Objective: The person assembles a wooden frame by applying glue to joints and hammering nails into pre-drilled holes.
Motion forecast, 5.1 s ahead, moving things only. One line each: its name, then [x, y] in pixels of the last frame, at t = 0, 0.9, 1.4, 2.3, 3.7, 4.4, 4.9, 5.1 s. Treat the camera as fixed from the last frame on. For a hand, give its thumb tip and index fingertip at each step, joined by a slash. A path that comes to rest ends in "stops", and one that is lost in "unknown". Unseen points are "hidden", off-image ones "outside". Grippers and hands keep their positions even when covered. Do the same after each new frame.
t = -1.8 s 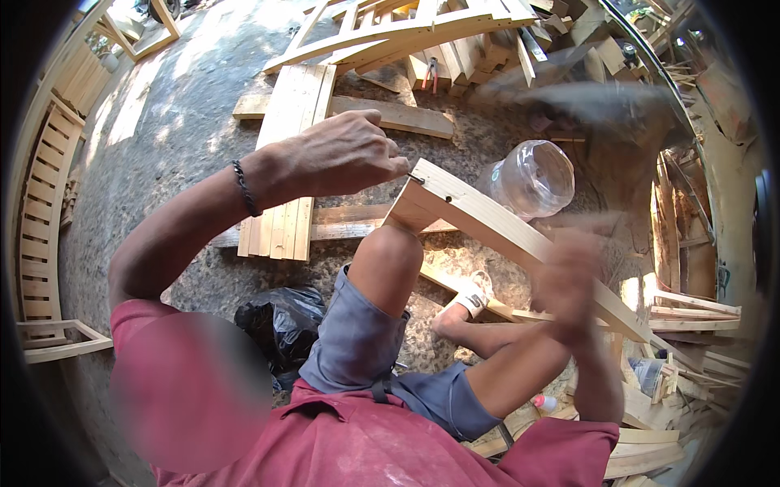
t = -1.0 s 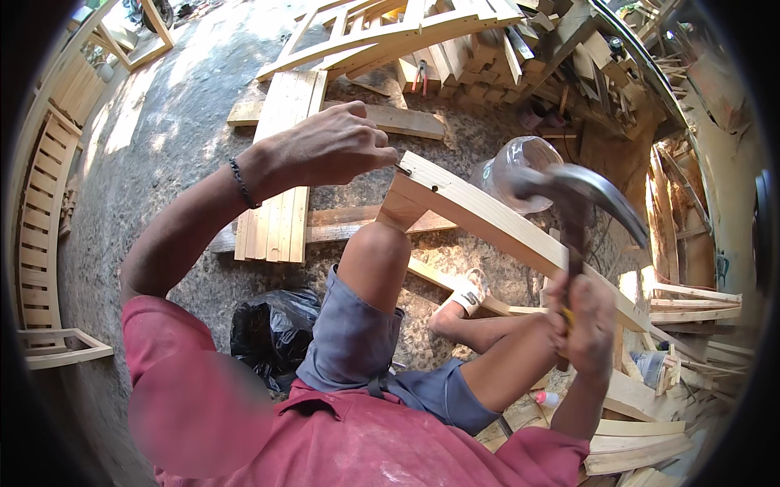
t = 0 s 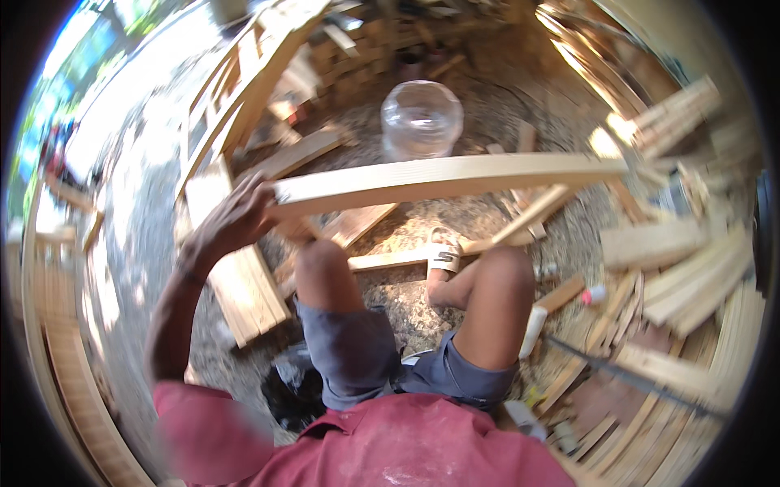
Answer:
wooden frame with curved rail: [445, 178] [491, 187] [426, 210] [620, 257] [395, 214] [355, 215] [344, 195] [345, 212]
long steel nail: hidden hidden hidden [450, 430] hidden hidden [288, 216] hidden
left hand: [273, 220]/[273, 193] [262, 220]/[264, 191] [246, 302]/[218, 286] [441, 423]/[446, 416] [339, 226]/[312, 201] [312, 233]/[282, 214] [316, 208]/[303, 212] [315, 224]/[297, 223]
right hand: [494, 329]/[498, 336] [561, 137]/[534, 150] [537, 93]/[522, 106] outside [426, 233]/[421, 217] [383, 228]/[389, 212] [384, 187]/[377, 152] [382, 209]/[377, 175]

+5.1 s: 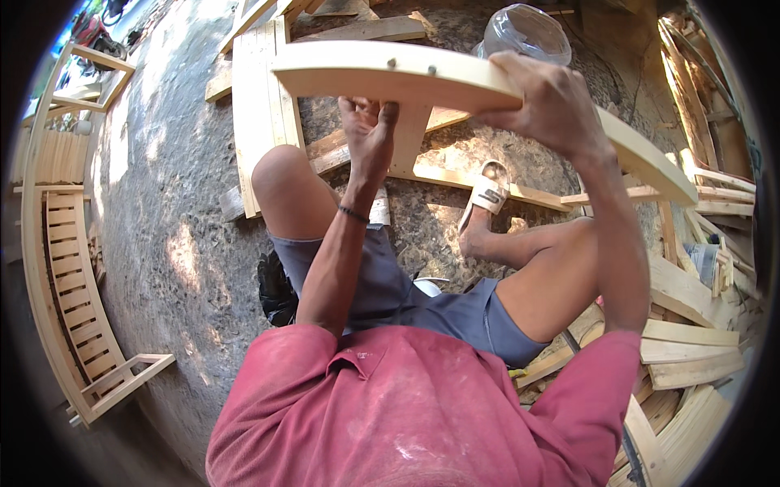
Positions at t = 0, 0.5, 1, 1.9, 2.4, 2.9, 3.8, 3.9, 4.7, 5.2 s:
wooden frame with curved rail: [475, 85] [457, 105] [444, 70] [413, 93] [409, 92] [406, 87] [406, 49] [407, 36] [394, 89] [387, 49]
left hand: [394, 98]/[369, 92] [377, 121]/[337, 97] [367, 98]/[345, 93] [378, 113]/[356, 102] [376, 112]/[356, 101] [376, 110]/[356, 97] [372, 68]/[356, 79] [371, 53]/[356, 66] outside/[380, 10] [425, 62]/[421, 60]
right hand: [489, 108]/[500, 69] [479, 109]/[496, 87] [466, 90]/[468, 47] [407, 116]/[407, 72] [411, 112]/[403, 73] [402, 80]/[407, 72] [392, 20]/[405, 15] [389, 5]/[403, 2] outside outside

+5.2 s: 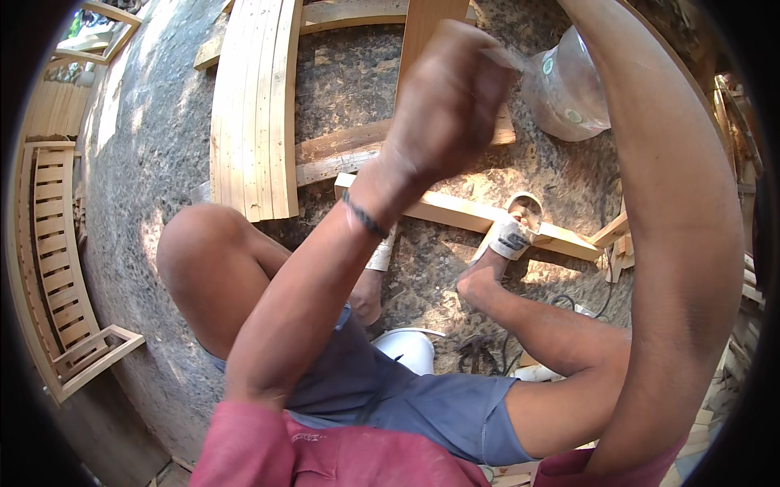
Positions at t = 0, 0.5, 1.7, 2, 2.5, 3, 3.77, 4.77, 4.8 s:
wooden frame with curved rail: [427, 30] [431, 61] [432, 59] [432, 56] [423, 65] [424, 63] [422, 49] [610, 170] [610, 178]
long steel nail: hidden [457, 411] [423, 447] stops
left hand: [504, 70]/[494, 62] [485, 430]/[533, 453] outside outside outside outside outside [341, 154]/outside [340, 158]/outside
right hand: outside outside outside outside/[511, 1] outside outside outside/[453, 4] [426, 166]/[421, 118] [423, 170]/[416, 121]

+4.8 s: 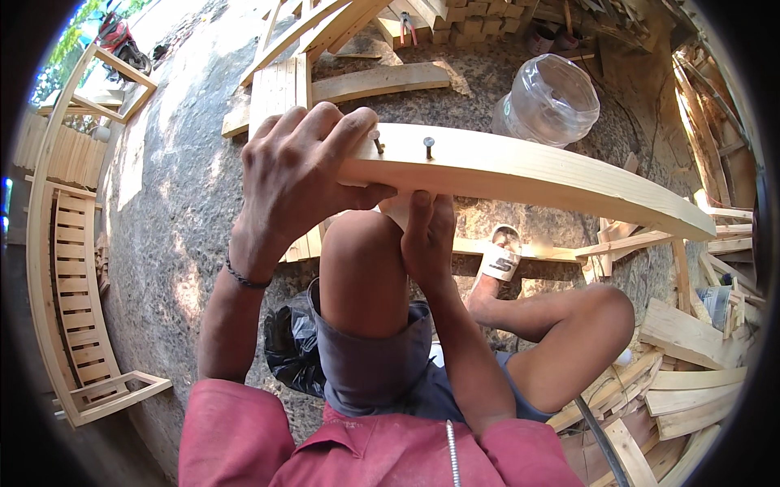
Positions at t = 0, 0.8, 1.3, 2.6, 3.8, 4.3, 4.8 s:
wooden frame with curved rail: [512, 170] [511, 187] [509, 177] [506, 174] [552, 174] [538, 169] [548, 195]
left hand: [381, 185]/[369, 118] [383, 207]/[366, 136] [383, 192]/[377, 124] [365, 187]/[377, 118] [333, 168]/[333, 106] [331, 183]/[328, 121] [380, 203]/[382, 132]
right hand: [419, 188]/[413, 167] [434, 210]/[427, 175] [432, 202]/[429, 165] [432, 196]/[417, 169] [577, 341]/[572, 340] [480, 374]/[488, 371] [695, 360]/[703, 321]

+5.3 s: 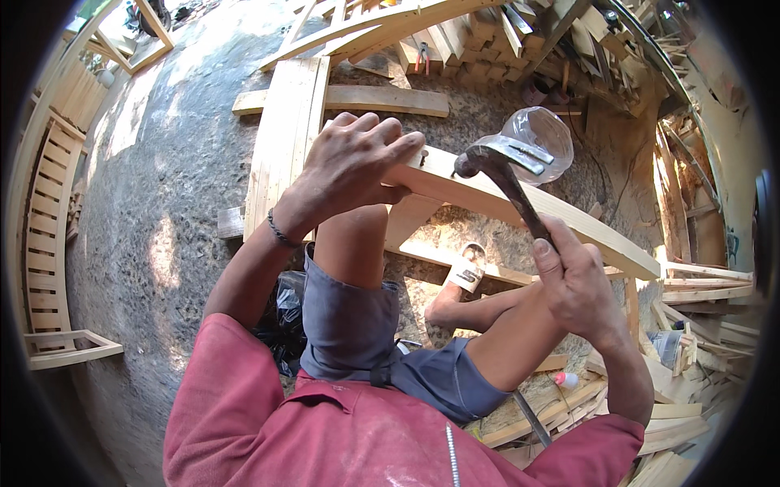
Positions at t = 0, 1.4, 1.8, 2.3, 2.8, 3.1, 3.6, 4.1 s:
wooden frame with curved rail: [494, 195] [510, 208] [507, 203] [508, 200] [511, 199] [497, 195] [514, 161] [518, 150]
claw hammer: [522, 205] [735, 273] [728, 235] [722, 261] [707, 230] [521, 202] [450, 236] [443, 187]
left hand: [399, 185]/[419, 140] [399, 189]/[415, 141] [396, 190]/[415, 139] [401, 190]/[418, 139] [401, 189]/[420, 139] [399, 188]/[423, 132] [406, 139]/[423, 102] [407, 108]/[423, 86]
right hand: [544, 240]/[536, 218] [700, 264]/[691, 237] [729, 208]/[703, 181] [746, 227]/[726, 230] [730, 205]/[693, 194] [525, 232]/[533, 243] [481, 256]/[491, 249] [489, 190]/[493, 192]

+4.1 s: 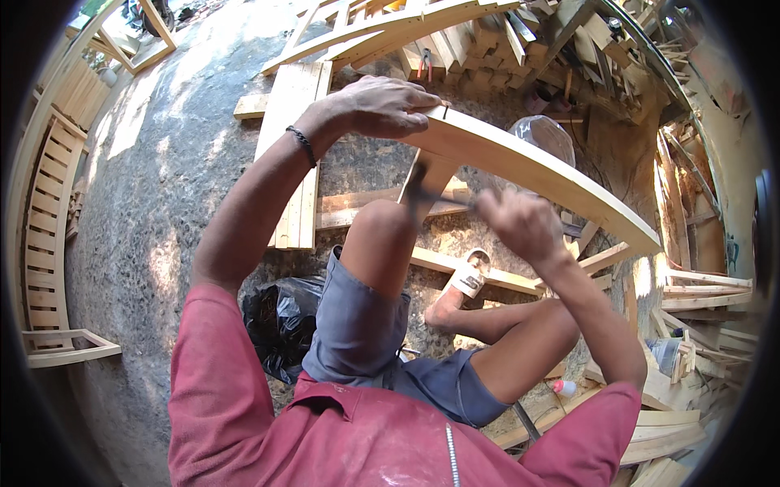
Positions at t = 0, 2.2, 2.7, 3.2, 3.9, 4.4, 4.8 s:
wooden frame with curved rail: [524, 164] [512, 193] [513, 195] [509, 195] [502, 193] [507, 180] [507, 180]
claw hammer: [448, 200] [699, 201] [725, 202] [719, 207] [524, 178] [569, 253] [556, 253]
left hand: [415, 120]/[430, 97] [420, 188]/[427, 137] [421, 187]/[425, 140] [420, 188]/[424, 139] [421, 190]/[424, 142] [440, 362]/[464, 336] [431, 410]/[467, 403]

